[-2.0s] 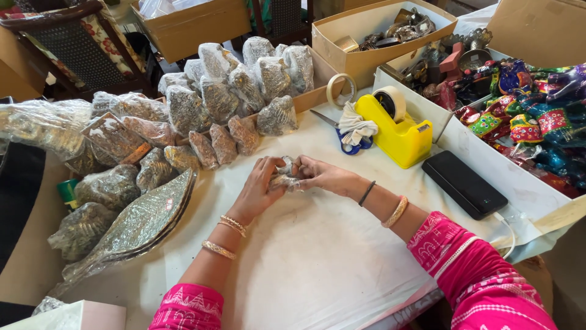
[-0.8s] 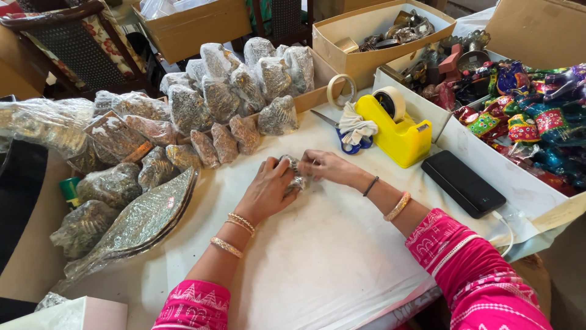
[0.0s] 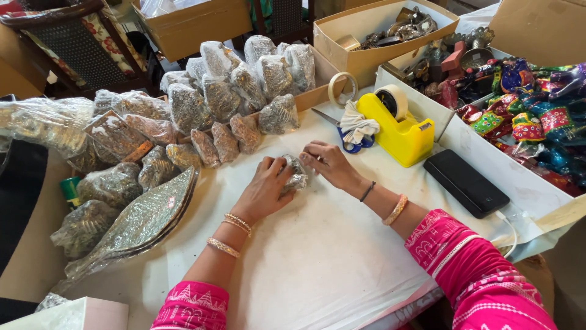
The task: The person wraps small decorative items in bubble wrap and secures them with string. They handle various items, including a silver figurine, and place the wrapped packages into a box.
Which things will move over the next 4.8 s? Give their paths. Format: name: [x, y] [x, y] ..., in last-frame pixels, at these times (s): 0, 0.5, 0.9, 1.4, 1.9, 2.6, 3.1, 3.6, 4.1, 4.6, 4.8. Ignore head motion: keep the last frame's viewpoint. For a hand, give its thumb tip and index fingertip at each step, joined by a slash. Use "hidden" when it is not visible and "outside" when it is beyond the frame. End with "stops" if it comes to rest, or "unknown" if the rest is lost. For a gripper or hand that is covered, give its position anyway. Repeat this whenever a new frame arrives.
small plastic-wrapped silver figurine: [293, 174] [291, 175] [291, 174] [292, 174] [290, 173] [287, 173] [289, 174] [290, 173] [287, 165] stops
left hand: [293, 195]/[290, 171] [291, 190]/[292, 169] [292, 191]/[293, 171] [297, 191]/[294, 172] [298, 190]/[293, 171] [297, 186]/[289, 171] [297, 188]/[289, 172] [296, 188]/[287, 169] [265, 173]/[273, 156] [282, 173]/[277, 153] [283, 173]/[276, 152]
right hand: [302, 155]/[305, 162] [299, 169]/[296, 168] [305, 179]/[301, 174] [303, 177]/[301, 173] [302, 181]/[300, 171] [294, 176]/[293, 171] [298, 185]/[299, 169] [296, 181]/[297, 171] [304, 156]/[303, 152] [308, 152]/[303, 155] [309, 153]/[304, 156]

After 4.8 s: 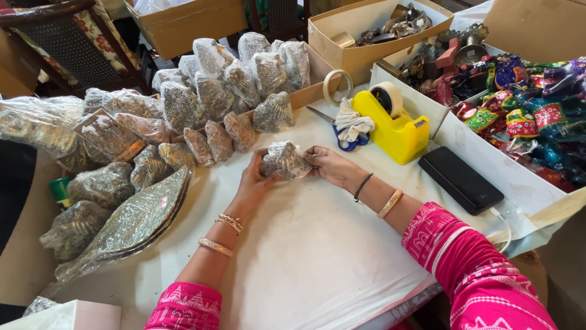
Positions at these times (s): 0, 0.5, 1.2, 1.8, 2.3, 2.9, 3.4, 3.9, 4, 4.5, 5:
small plastic-wrapped silver figurine: [286, 161] [286, 165] [290, 170] [289, 167] [311, 120] [311, 109] [310, 112] [307, 109] [307, 110] [305, 100] [300, 106]
left hand: [280, 174]/[273, 153] [283, 177]/[276, 157] [239, 157]/[253, 155] [253, 165]/[263, 169] [255, 165]/[263, 169] [257, 164]/[264, 170] [259, 169]/[264, 173] [259, 168]/[263, 172] [258, 168]/[263, 172] [260, 171]/[264, 175] [285, 193]/[277, 168]
right hand: [306, 154]/[301, 156] [307, 164]/[305, 163] [315, 156]/[301, 152] [294, 180]/[292, 153] [318, 128]/[319, 108] [316, 120]/[320, 94] [335, 111]/[332, 98] [314, 120]/[317, 94] [316, 117]/[321, 87] [308, 107]/[315, 81] [314, 82]/[327, 59]

